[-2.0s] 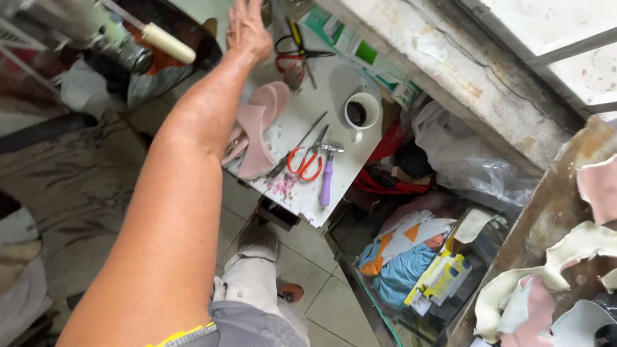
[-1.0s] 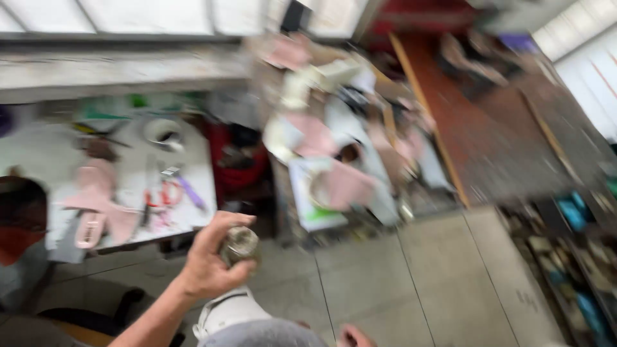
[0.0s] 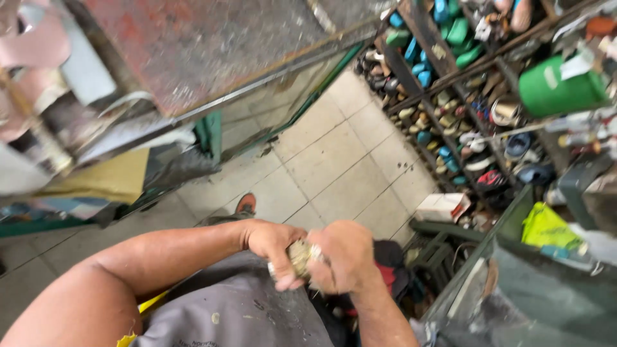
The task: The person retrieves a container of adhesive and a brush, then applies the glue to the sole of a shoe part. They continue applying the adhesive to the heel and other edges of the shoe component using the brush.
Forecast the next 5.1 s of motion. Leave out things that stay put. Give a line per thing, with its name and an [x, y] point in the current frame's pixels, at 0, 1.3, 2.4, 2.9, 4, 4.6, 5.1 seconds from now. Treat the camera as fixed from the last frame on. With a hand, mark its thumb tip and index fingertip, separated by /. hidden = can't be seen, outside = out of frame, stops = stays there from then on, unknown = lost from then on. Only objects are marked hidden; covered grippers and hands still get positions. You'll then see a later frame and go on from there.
glue-crusted jar with white rim: [299, 258] [354, 4] outside outside outside outside outside
small round jar lid: [314, 254] outside outside stops
long wooden-handled brush: [320, 14] [320, 14] outside outside outside outside outside
black heeled shoe sole with brown insole: outside outside outside outside [271, 27] stops
left hand: [291, 285]/[304, 275] [360, 25]/outside outside outside [228, 16]/outside [230, 9]/outside [229, 11]/outside
right hand: [316, 259]/[314, 241] [354, 2]/outside outside outside outside outside outside

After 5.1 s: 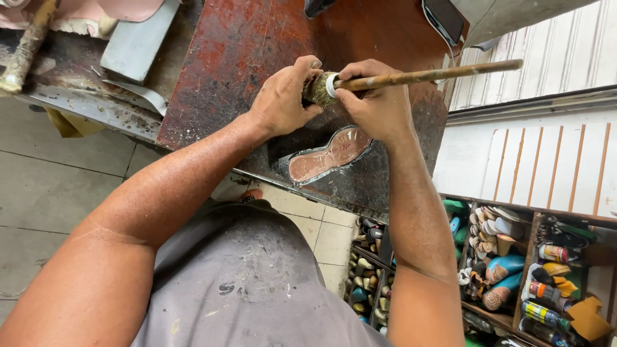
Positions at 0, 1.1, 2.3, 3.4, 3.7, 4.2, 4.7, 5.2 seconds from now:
long wooden-handled brush: [424, 75] [499, 193] [406, 172] [417, 178] [399, 198] [455, 164] [436, 53] [441, 96]
black heeled shoe sole with brown insole: [328, 156] [328, 156] [329, 153] [329, 152] [332, 152] [320, 148] [314, 150] [314, 150]
left hand: [317, 111]/[316, 63] [290, 109]/[303, 68] [291, 164]/[291, 153] [293, 164]/[291, 152] [293, 164]/[293, 152] [290, 174]/[288, 141] [315, 117]/[324, 55] [316, 109]/[323, 61]
right hand: [340, 90]/[343, 80] [475, 181]/[497, 162] [335, 163]/[362, 163] [345, 156]/[370, 164] [314, 193]/[342, 188] [403, 149]/[404, 142] [344, 82]/[351, 75] [404, 89]/[408, 90]

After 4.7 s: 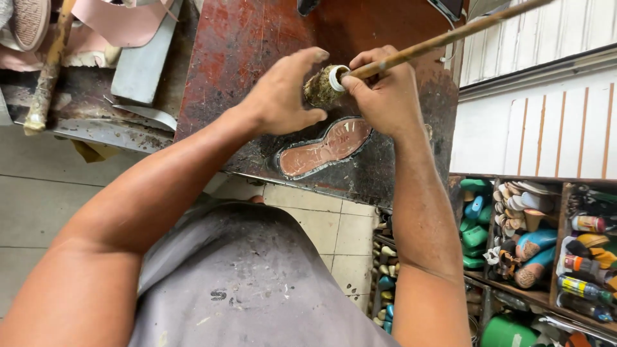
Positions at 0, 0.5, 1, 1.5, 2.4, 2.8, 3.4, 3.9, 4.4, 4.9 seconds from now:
long wooden-handled brush: [439, 40] [452, 87] [512, 207] [439, 170] [431, 184] [429, 182] [441, 180] [417, 181] [397, 199] [414, 173]
left hand: [322, 118]/[323, 55] [322, 109]/[324, 60] [287, 107]/[311, 55] [284, 176]/[295, 149] [296, 165]/[294, 152] [297, 164]/[295, 152] [297, 163]/[294, 152] [297, 161]/[293, 150] [292, 159]/[292, 152] [292, 163]/[290, 152]
right hand: [347, 80]/[353, 72] [410, 78]/[414, 79] [540, 215]/[513, 172] [372, 151]/[384, 156] [364, 140]/[373, 148] [361, 153]/[372, 159] [365, 156]/[372, 162] [344, 149]/[357, 161] [316, 167]/[337, 174] [328, 169]/[351, 172]

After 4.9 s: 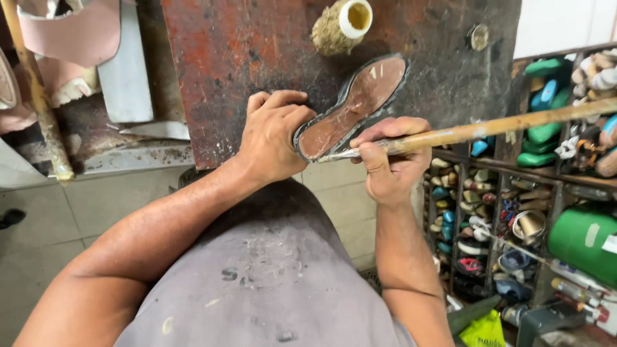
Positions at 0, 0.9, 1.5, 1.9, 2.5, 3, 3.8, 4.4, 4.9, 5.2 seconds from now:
long wooden-handled brush: [468, 132] outside outside [532, 66] [532, 113] [516, 163] [537, 96] [537, 126] [549, 79] [550, 69]
left hand: [316, 140]/[311, 129] [318, 196]/[299, 80] [335, 53]/outside [323, 64]/outside [322, 156]/[329, 112] [321, 147]/[325, 118] [320, 146]/[326, 120] [321, 146]/[323, 120] [319, 150]/[323, 120] [317, 150]/[321, 119]
right hand: [358, 147]/[386, 142] [375, 12]/[379, 2] outside [574, 58]/[565, 50] [397, 76]/[412, 69] [401, 110]/[409, 114] [423, 55]/[435, 61] [420, 71]/[428, 80] [422, 64]/[437, 66] [421, 63]/[438, 64]

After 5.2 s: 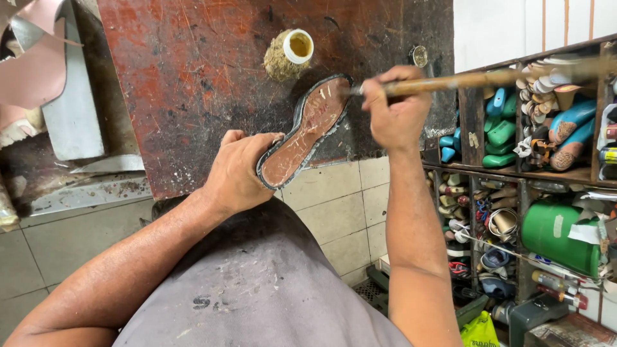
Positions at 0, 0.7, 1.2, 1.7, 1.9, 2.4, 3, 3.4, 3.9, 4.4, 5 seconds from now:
long wooden-handled brush: [474, 80] [441, 53] [414, 37] [451, 52] [481, 68] [493, 74] [482, 72] [502, 106] [484, 94] [452, 66] [455, 44]
black heeled shoe sole with brown insole: [304, 133] [281, 132] [288, 130] [285, 126] [296, 129] [264, 125] [265, 124] [273, 132] [272, 127] [283, 122] [283, 127]
left hand: [280, 170]/[280, 140] [261, 170]/[241, 119] [263, 162]/[248, 126] [254, 154]/[241, 117] [253, 165]/[208, 96] [348, 143]/[346, 111] [337, 120]/[342, 95] [336, 124]/[344, 106] [339, 122]/[344, 102] [287, 130]/[316, 65] [310, 120]/[352, 88]
right hand: [365, 82]/[380, 82] [377, 68]/[393, 68] [367, 68]/[380, 66] [383, 70]/[395, 71] [412, 72]/[417, 78] [424, 80]/[433, 81] [422, 95]/[427, 89] [422, 107]/[433, 99] [380, 106]/[387, 104] [364, 100]/[370, 89] [353, 96]/[358, 82]

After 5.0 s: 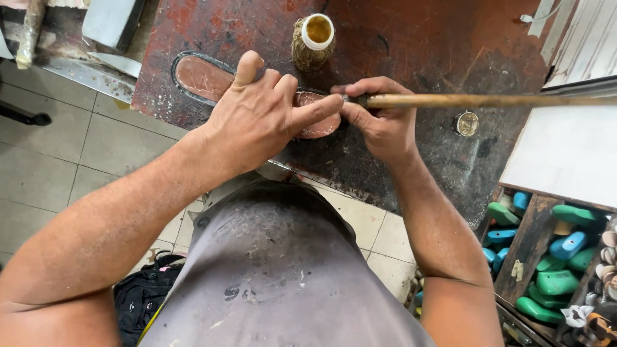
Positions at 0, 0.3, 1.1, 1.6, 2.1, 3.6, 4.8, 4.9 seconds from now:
long wooden-handled brush: [474, 100] [475, 97] [471, 132] [454, 151] [476, 155] [474, 164] [399, 232] [416, 214]
black heeled shoe sole with brown insole: [256, 96] [252, 97] [254, 90] [254, 88] [254, 88] [269, 99] [267, 126] [265, 126]
left hand: [287, 106]/[340, 92] [312, 118]/[353, 98] [291, 114]/[313, 101] [293, 109]/[308, 101] [290, 108]/[308, 99] [292, 139]/[298, 117] [224, 143]/[241, 107] [224, 141]/[239, 106]
right hand: [341, 105]/[351, 92] [343, 101]/[353, 89] [352, 125]/[360, 121] [351, 145]/[361, 139] [371, 130]/[379, 130] [360, 123]/[373, 127] [320, 153]/[326, 172] [340, 147]/[352, 161]

